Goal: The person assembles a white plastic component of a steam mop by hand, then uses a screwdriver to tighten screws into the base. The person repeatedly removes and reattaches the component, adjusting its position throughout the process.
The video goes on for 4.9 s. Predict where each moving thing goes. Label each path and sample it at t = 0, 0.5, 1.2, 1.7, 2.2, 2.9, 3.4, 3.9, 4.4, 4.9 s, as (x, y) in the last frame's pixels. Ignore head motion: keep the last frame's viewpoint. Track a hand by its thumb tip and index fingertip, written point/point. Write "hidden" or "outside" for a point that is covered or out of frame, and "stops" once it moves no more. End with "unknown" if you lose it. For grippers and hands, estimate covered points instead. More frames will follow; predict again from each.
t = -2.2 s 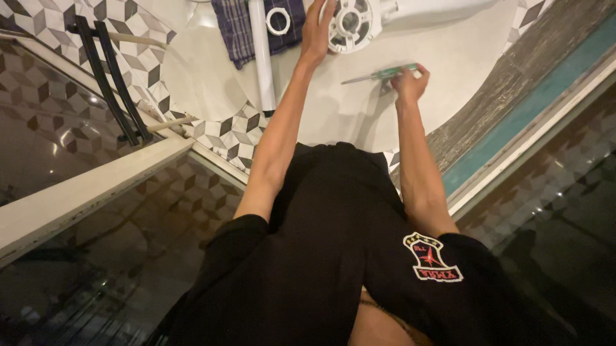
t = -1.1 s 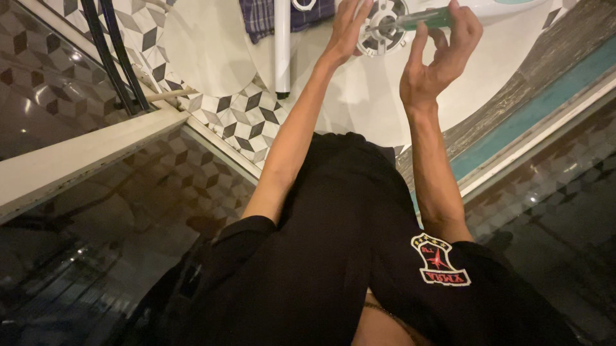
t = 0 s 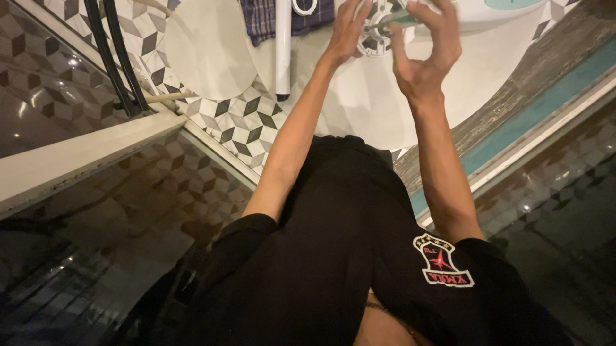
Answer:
green-handled screwdriver: (395, 20) (397, 16) (404, 13) (403, 14) (404, 10) (402, 11) (408, 12) (404, 10) (399, 17) (405, 7)
right hand: (394, 23)/(412, 5) (405, 17)/outside (413, 12)/outside (405, 9)/outside (399, 10)/outside (399, 19)/outside (398, 14)/outside (404, 11)/outside (395, 18)/outside (398, 10)/outside

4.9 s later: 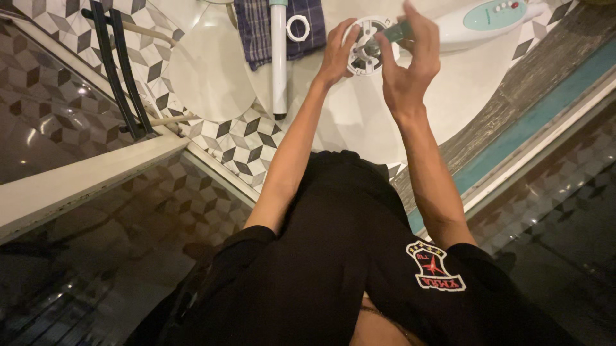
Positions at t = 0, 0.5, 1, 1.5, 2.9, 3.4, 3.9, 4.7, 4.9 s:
left hand: (355, 30)/(355, 21) (356, 30)/(357, 21) (355, 29)/(356, 21) (354, 30)/(354, 22) (356, 30)/(356, 21) (357, 30)/(356, 20) (359, 42)/(357, 22) (356, 28)/(356, 18) (354, 30)/(355, 21)
right hand: (383, 37)/(404, 8) (388, 37)/(408, 7) (388, 37)/(407, 4) (379, 34)/(394, 8) (393, 43)/(406, 15) (396, 42)/(408, 13) (388, 39)/(393, 18) (387, 40)/(396, 12) (384, 39)/(396, 13)

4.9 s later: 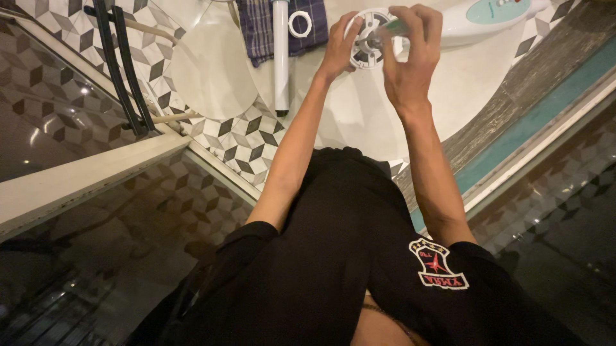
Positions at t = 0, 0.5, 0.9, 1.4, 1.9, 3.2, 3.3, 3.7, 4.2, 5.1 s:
green-handled screwdriver: (391, 29) (411, 31) (436, 84) (400, 89) stops
left hand: (356, 24)/(357, 15) (358, 23)/(359, 14) (357, 22)/(357, 13) (357, 23)/(357, 14) (355, 22)/(357, 14) (362, 25)/(361, 17) (364, 24)/(362, 16) (361, 41)/(364, 38) (358, 51)/(354, 48) (358, 62)/(353, 49)
right hand: (387, 33)/(398, 6) (414, 37)/(447, 6) (455, 84)/(482, 79) (412, 83)/(436, 88) (417, 82)/(437, 75) (363, 54)/(357, 54) (365, 52)/(359, 52) (365, 53)/(360, 54) (364, 57)/(358, 57) (364, 56)/(357, 51)

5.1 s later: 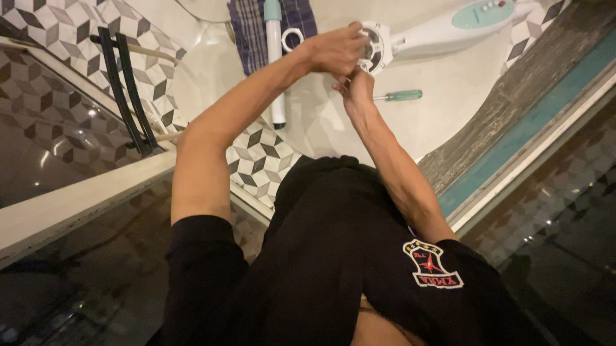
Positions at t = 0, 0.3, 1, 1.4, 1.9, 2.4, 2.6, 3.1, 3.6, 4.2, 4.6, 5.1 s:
left hand: (346, 74)/(340, 61) (342, 73)/(330, 60) (342, 69)/(336, 62) (342, 58)/(339, 56) (342, 62)/(333, 59) (344, 72)/(335, 63) (344, 71)/(337, 65) (343, 49)/(336, 51) (347, 64)/(340, 59) (353, 54)/(358, 46) (347, 46)/(345, 28) (348, 62)/(350, 55)

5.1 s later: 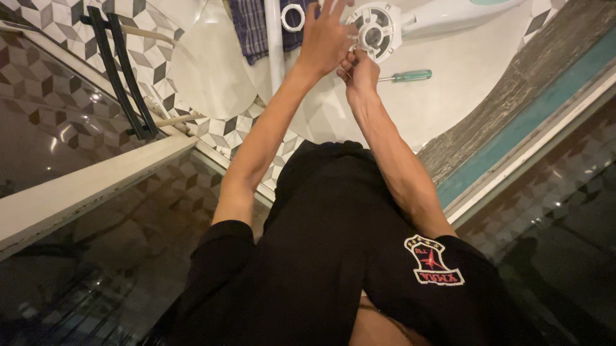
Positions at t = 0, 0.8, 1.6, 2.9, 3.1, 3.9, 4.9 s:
left hand: (351, 44)/(353, 36) (351, 51)/(343, 47) (346, 48)/(337, 36) (346, 43)/(338, 36) (348, 43)/(339, 35) (344, 40)/(344, 33) (347, 50)/(342, 44)

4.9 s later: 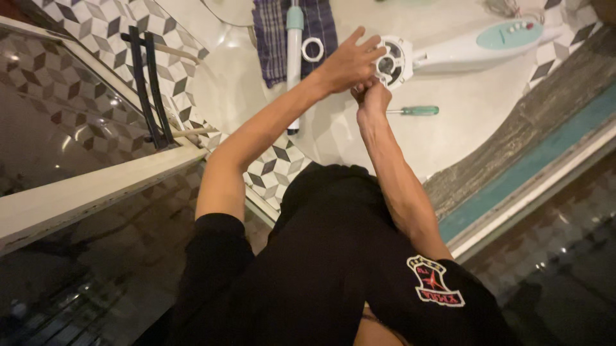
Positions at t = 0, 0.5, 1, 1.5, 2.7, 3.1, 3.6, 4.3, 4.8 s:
left hand: (368, 76)/(364, 70) (367, 84)/(365, 74) (366, 80)/(362, 71) (368, 63)/(367, 60) (361, 69)/(366, 62) (363, 66)/(367, 60) (367, 70)/(366, 66) (370, 72)/(366, 66) (371, 75)/(369, 66)

